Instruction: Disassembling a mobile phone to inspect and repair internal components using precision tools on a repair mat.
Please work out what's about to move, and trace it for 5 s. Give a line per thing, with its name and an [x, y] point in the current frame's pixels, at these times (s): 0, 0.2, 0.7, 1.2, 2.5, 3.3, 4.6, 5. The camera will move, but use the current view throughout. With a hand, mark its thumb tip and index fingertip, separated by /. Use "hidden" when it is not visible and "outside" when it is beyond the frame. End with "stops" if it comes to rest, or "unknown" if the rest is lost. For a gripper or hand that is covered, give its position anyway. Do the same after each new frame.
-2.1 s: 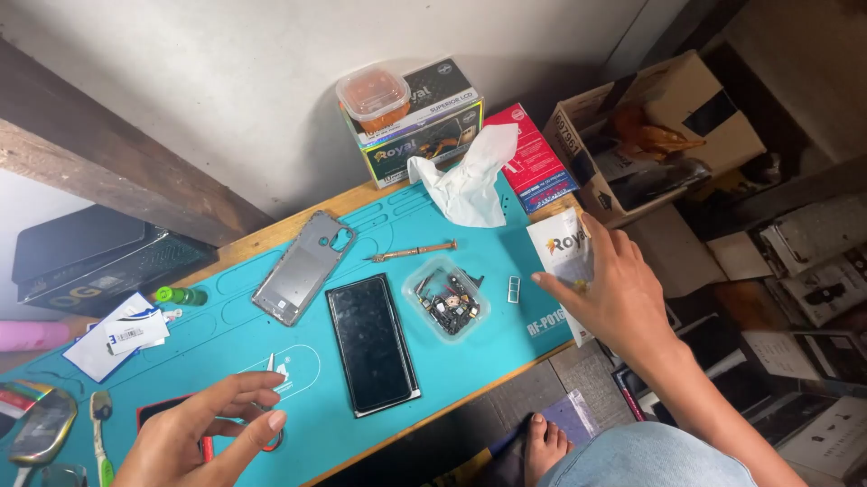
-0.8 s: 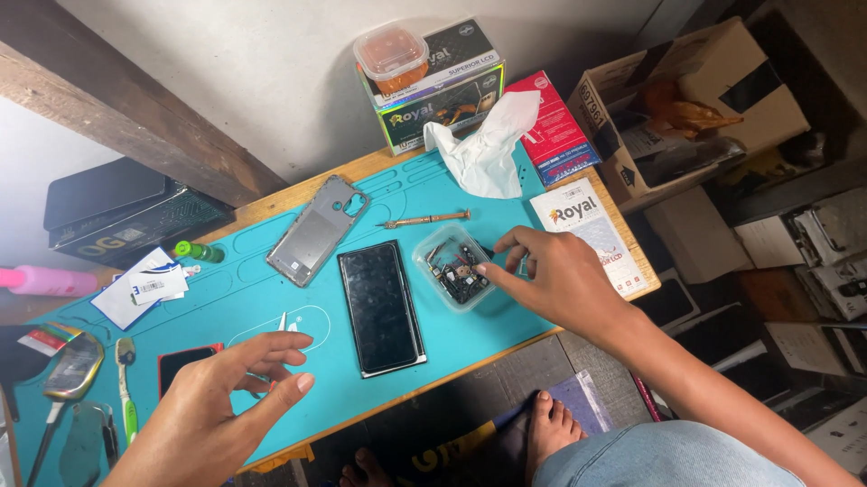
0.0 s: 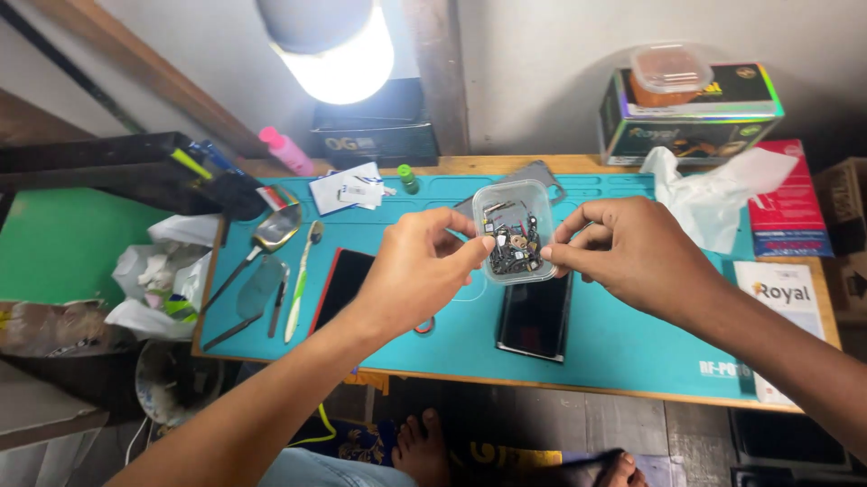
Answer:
clear plastic tub of small parts: [515, 233] [476, 220] [371, 218] [388, 210] stops
copper precision screwdriver: [635, 237] [635, 237] [635, 237] [635, 237] [653, 220] [624, 234] [506, 263] [503, 287]
smartphone with exposed back: [536, 314] [536, 314] [536, 314] [536, 314] [536, 314] [536, 314] [536, 314] [557, 295]
left hand: [491, 238]/[483, 246] [438, 231]/[441, 225] [335, 194]/[357, 202] [366, 191]/[360, 179] [511, 253]/[517, 254] [558, 258]/[561, 258] [518, 279]/[528, 284] [516, 302]/[524, 306]
right hand: [545, 251]/[556, 262] [506, 247]/[512, 246] [674, 192]/[669, 181] [652, 231]/[647, 212] [651, 218]/[653, 215] [618, 235]/[626, 232] [593, 279]/[616, 245] [592, 308]/[612, 293]

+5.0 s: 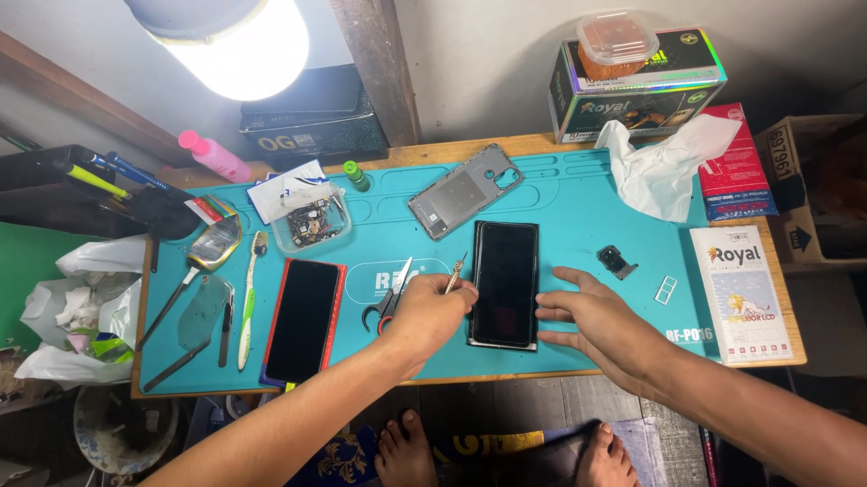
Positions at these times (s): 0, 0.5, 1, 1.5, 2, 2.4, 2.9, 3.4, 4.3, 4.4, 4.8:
copper precision screwdriver: [451, 283] [472, 280] [526, 279] [498, 271] [513, 277] [511, 282] [511, 289] [517, 288] [498, 265] stops
smartphone with exposed back: [505, 284] [517, 284] [545, 259] [573, 240] [565, 244] [569, 242] [578, 240] [588, 234] [592, 244] [595, 246] [578, 249]
left hand: [466, 297]/[475, 299] [509, 310]/[499, 301] [553, 311]/[539, 304] [506, 267]/[529, 264] [524, 281]/[537, 263] [520, 284]/[532, 265] [523, 289]/[537, 277] [524, 292]/[538, 274] [517, 264]/[523, 245] [516, 261]/[525, 246] [524, 258]/[532, 240]
right hand: [539, 295]/[557, 275] [536, 290]/[565, 268] [562, 280]/[524, 253] [570, 256]/[571, 196] [572, 250]/[561, 258] [566, 257]/[558, 262] [585, 244]/[569, 248] [584, 248]/[570, 244] [596, 254]/[606, 207] [595, 256]/[605, 191] [584, 263]/[572, 216]

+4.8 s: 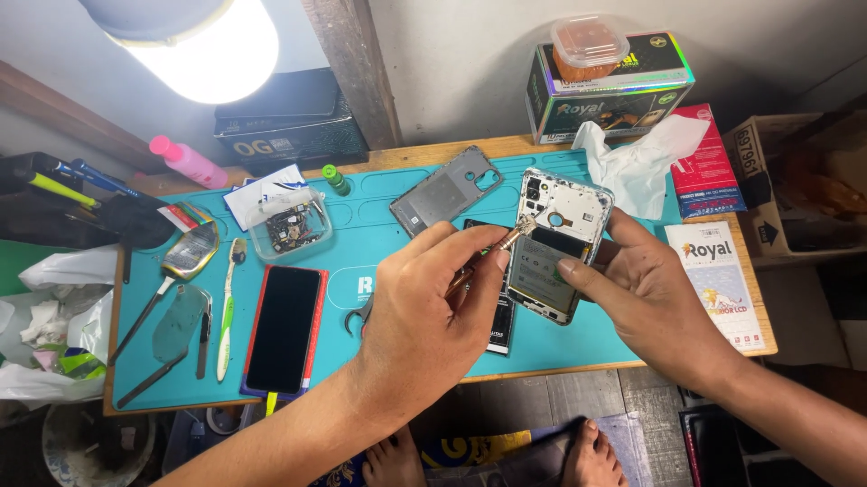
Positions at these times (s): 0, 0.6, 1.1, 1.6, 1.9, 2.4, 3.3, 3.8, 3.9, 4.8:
copper precision screwdriver: [477, 264] [477, 263] [505, 240] [506, 238] [494, 252] [447, 302] [494, 260] [493, 256] [484, 264] [526, 315]
smartphone with exposed back: [555, 246] [552, 248] [551, 250] [548, 252] [546, 255] [512, 317] [537, 278] [537, 278] [538, 278] [572, 220]
left hand: [502, 256]/[509, 238] [497, 253]/[506, 236] [505, 247]/[485, 267] [505, 246]/[486, 265] [503, 254]/[499, 247] [466, 310]/[459, 284] [494, 277]/[475, 282] [493, 270]/[472, 285] [491, 272]/[472, 274] [527, 322]/[527, 314]
right hand: [562, 260]/[548, 214] [553, 268]/[536, 230] [550, 271]/[533, 225] [549, 273]/[530, 234] [548, 276]/[529, 231] [506, 327]/[485, 271] [534, 294]/[514, 259] [534, 294]/[514, 251] [536, 295]/[516, 247] [589, 226]/[580, 169]

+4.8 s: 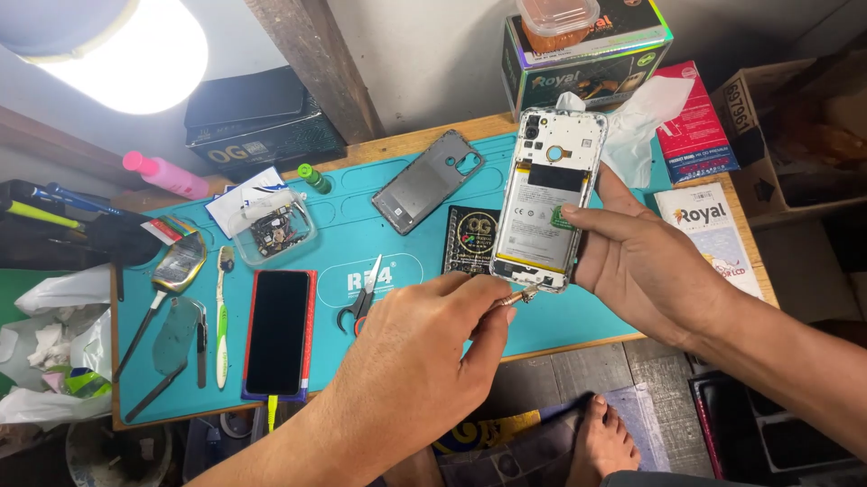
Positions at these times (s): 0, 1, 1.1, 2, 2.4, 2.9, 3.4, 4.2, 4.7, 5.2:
copper precision screwdriver: [504, 302] [500, 297] [506, 288] [507, 290] [500, 281] [490, 268] [481, 265] [489, 261] [476, 273] [464, 261]
smartphone with exposed back: [549, 199] [546, 195] [543, 196] [535, 199] [531, 206] [543, 208] [530, 229] [530, 230] [525, 224] [528, 222]
left hand: [504, 308]/[506, 300] [492, 303]/[475, 328] [485, 313]/[496, 305] [499, 307]/[489, 327] [456, 336]/[486, 328] [497, 278]/[484, 276] [494, 270]/[486, 255] [496, 270]/[492, 260] [501, 274]/[498, 259] [491, 266]/[488, 254]
right hand: [565, 203]/[554, 144] [553, 210]/[538, 143] [550, 213]/[530, 151] [539, 215]/[522, 154] [538, 221]/[520, 159] [553, 208]/[579, 111] [524, 245]/[522, 256] [544, 232]/[523, 242] [538, 250]/[520, 243] [531, 257]/[520, 242]

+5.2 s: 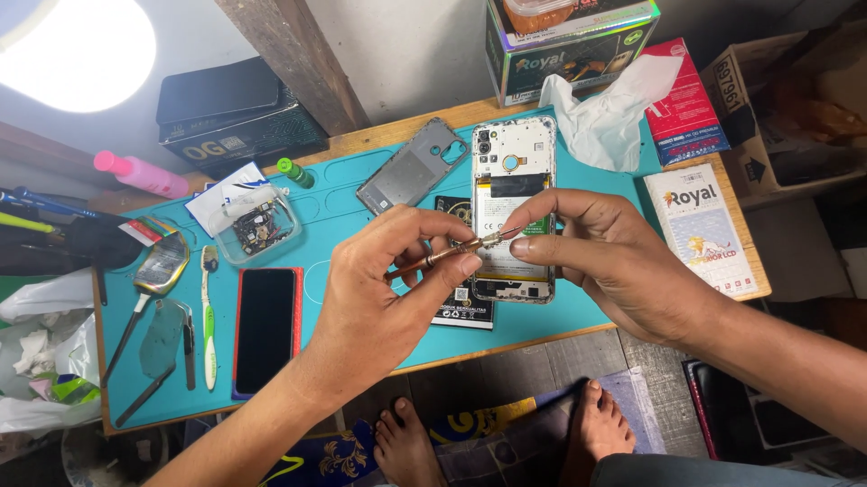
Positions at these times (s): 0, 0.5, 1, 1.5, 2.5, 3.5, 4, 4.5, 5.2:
copper precision screwdriver: [447, 253] [448, 260] [447, 268] [451, 267] [458, 285] [461, 287] [460, 259] [431, 246] [423, 242]
smartphone with exposed back: [513, 210] [521, 204] [518, 208] [520, 209] [545, 173] [545, 174] [553, 166] [570, 146] [572, 147]
left hand: [475, 256]/[471, 244] [474, 258]/[471, 253] [472, 261]/[473, 251] [475, 257]/[476, 250] [456, 288]/[470, 290] [459, 288]/[472, 292] [458, 266]/[455, 267] [485, 254]/[491, 247] [484, 257]/[479, 258]
right hand: [518, 245]/[506, 231] [510, 236]/[505, 237] [531, 208]/[519, 223] [530, 211]/[519, 227] [547, 208]/[580, 92] [548, 207]/[578, 90] [555, 203]/[589, 88] [555, 208]/[648, 70] [559, 213]/[651, 75]

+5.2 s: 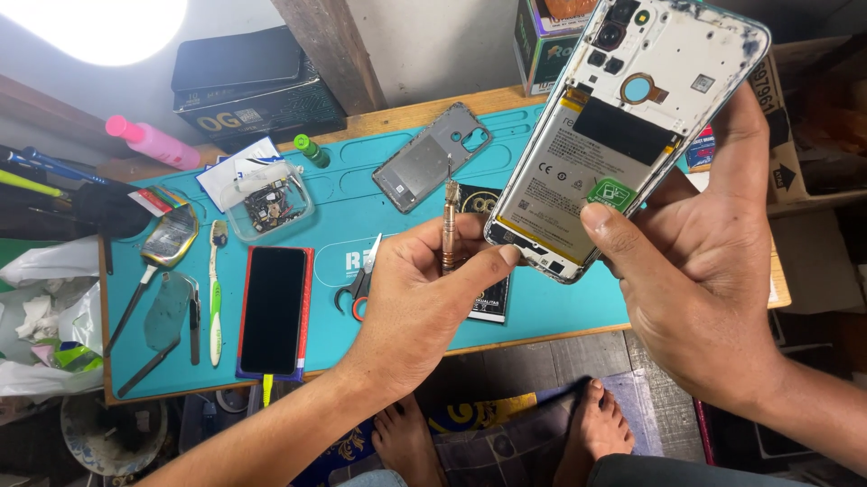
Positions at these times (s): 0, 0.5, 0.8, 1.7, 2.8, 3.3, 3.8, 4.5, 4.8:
copper precision screwdriver: [450, 230] [473, 245] [484, 257] [483, 256] [481, 260] [493, 255] [494, 250] stops
smartphone with exposed back: [618, 139] [635, 122] [625, 131] [621, 135] [619, 133] [619, 128] [623, 130] [618, 138] [619, 138]
left hand: [513, 249]/[507, 250] [486, 255]/[488, 228] [491, 262]/[501, 250] [489, 257]/[502, 246] [490, 259]/[502, 245] [498, 258]/[504, 250] [494, 248]/[499, 258] [496, 250]/[499, 249] [496, 253]/[499, 246]
right hand: [598, 208]/[713, 66] [620, 168]/[701, 49] [617, 169]/[673, 57] [611, 172]/[670, 59] [608, 177]/[678, 52] [602, 180]/[701, 55] [613, 171]/[678, 50] [612, 172]/[658, 63] [615, 172]/[656, 65]

